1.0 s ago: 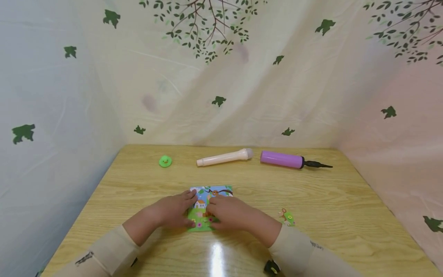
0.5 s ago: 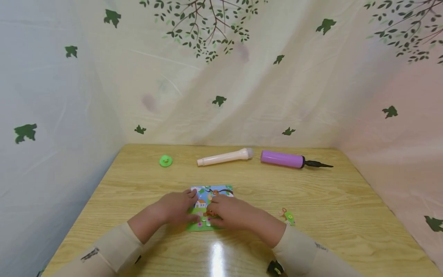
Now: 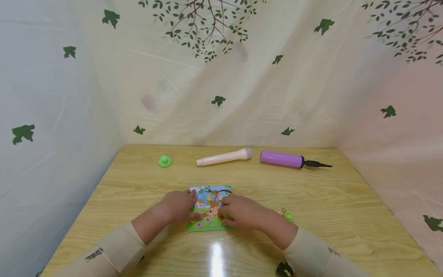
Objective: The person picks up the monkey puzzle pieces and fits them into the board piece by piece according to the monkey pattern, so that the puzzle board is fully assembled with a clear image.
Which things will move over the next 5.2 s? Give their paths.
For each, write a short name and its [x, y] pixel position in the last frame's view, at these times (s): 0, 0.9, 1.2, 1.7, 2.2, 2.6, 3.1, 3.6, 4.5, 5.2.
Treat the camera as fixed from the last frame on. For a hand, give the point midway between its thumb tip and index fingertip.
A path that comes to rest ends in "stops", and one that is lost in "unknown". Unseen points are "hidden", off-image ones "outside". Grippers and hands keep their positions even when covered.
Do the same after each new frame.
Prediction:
green and orange monkey puzzle piece: [288, 215] [288, 215] [288, 215] [285, 214] [278, 210] [262, 210] [233, 214] [226, 216] [225, 217] hidden
right hand: [222, 221] [235, 207] [261, 201] [284, 218] [276, 213] [260, 213] [232, 217] [224, 220] [224, 223] unknown

